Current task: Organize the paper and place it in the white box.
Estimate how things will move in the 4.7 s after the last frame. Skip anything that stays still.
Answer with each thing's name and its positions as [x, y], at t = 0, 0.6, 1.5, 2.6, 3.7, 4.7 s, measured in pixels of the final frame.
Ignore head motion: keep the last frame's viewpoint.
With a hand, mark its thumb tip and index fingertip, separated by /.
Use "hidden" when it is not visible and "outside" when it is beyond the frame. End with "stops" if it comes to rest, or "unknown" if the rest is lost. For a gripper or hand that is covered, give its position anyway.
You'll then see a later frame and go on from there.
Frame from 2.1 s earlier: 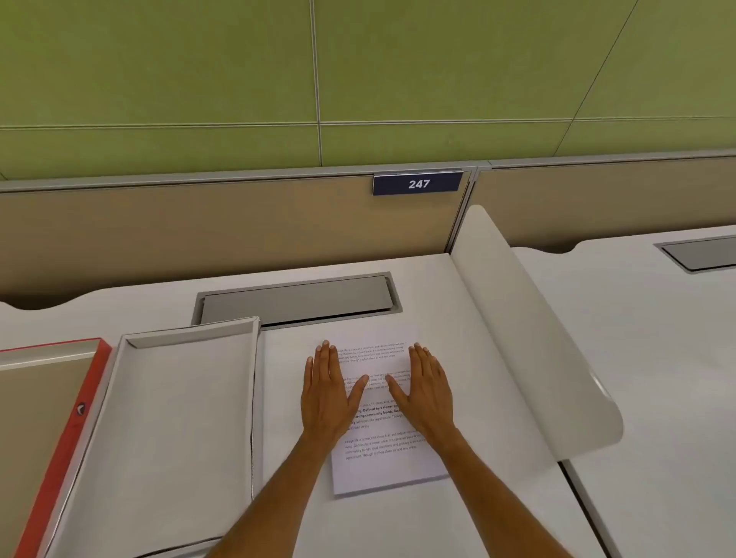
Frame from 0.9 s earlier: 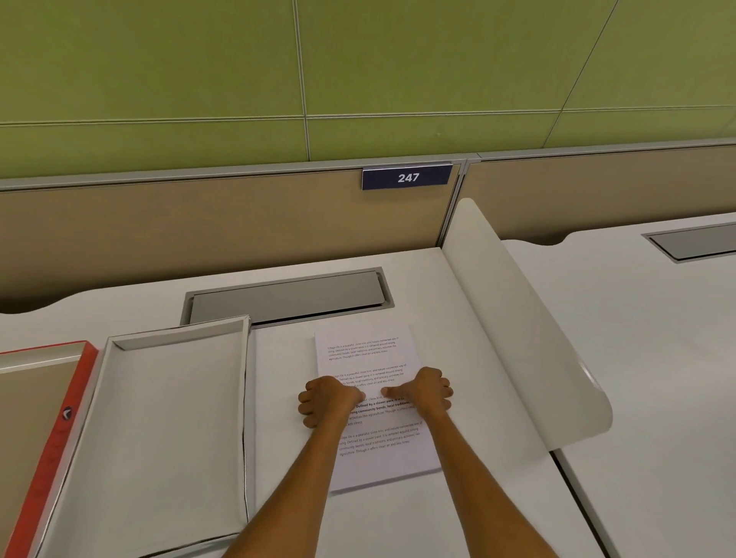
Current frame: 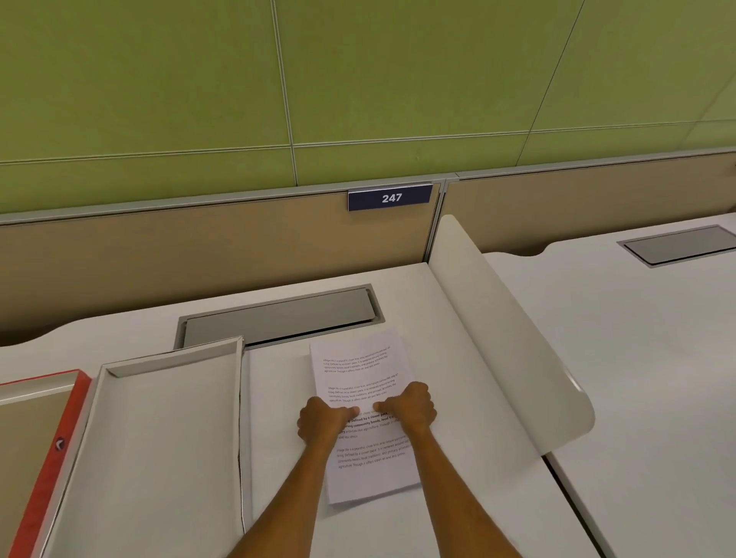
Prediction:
stack of printed white paper: [367, 411] [377, 374] [381, 379] [243, 444] [148, 460] [147, 461]
left hand: [360, 411]/[342, 412] [366, 386]/[337, 384] [364, 398]/[327, 374] [220, 435]/[201, 436] [123, 460]/[116, 448] [129, 471]/[104, 466]
right hand: [373, 406]/[404, 398] [396, 377]/[423, 363] [391, 389]/[424, 357] [268, 420]/[294, 401] [194, 436]/[203, 425] [199, 445]/[213, 428]

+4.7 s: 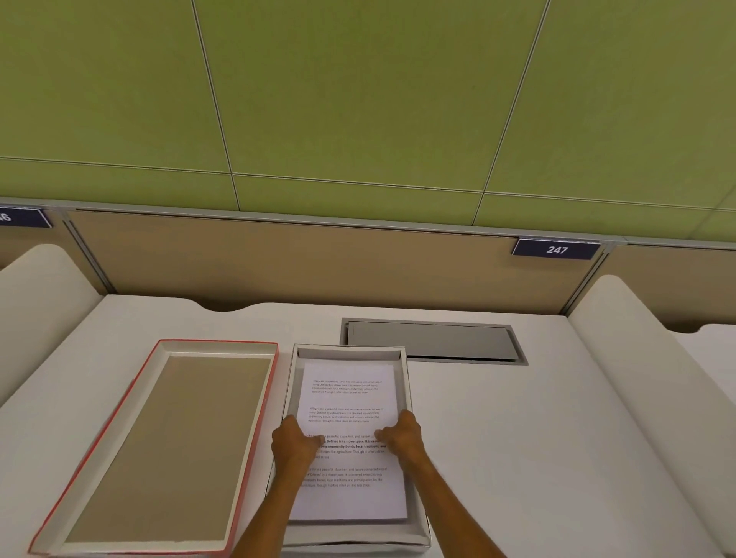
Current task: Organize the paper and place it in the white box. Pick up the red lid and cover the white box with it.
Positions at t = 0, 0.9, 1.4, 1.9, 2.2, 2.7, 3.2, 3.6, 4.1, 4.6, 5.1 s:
red box lid: [177, 437] [177, 437] [177, 437] [177, 437] [177, 437] [183, 442] [175, 432] [185, 424] [222, 414] [268, 375] [326, 409]
left hand: [327, 439]/[305, 429] [362, 475]/[354, 471] [362, 467]/[352, 479] [361, 484]/[354, 478] [344, 473]/[338, 458] [101, 482]/[69, 489] [63, 463]/[49, 469] [112, 436]/[93, 419] [181, 389]/[174, 394] [229, 404]/[243, 427] [260, 398]/[275, 412]
right hand: [379, 435]/[391, 422] [354, 387]/[363, 363] [348, 375]/[354, 357] [348, 373]/[349, 359] [348, 373]/[350, 357] [243, 443]/[263, 423] [214, 448]/[237, 418] [138, 354]/[147, 361] [208, 355]/[230, 345] [260, 330]/[269, 323] [394, 354]/[391, 359]

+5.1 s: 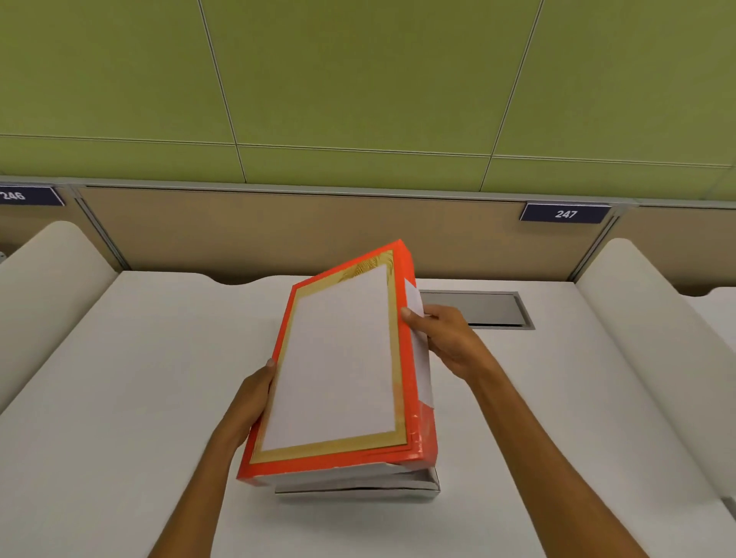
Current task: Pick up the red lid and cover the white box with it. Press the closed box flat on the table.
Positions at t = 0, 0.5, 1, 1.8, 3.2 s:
red box lid: [339, 368] [358, 393] stops
left hand: [276, 358]/[291, 373] [298, 380]/[296, 379] [300, 386]/[296, 388] [305, 383]/[289, 380] [354, 384]/[328, 356]
right hand: [404, 312]/[400, 319] [425, 361]/[425, 359] [423, 371]/[425, 368] [419, 365]/[427, 358] [392, 381]/[411, 352]

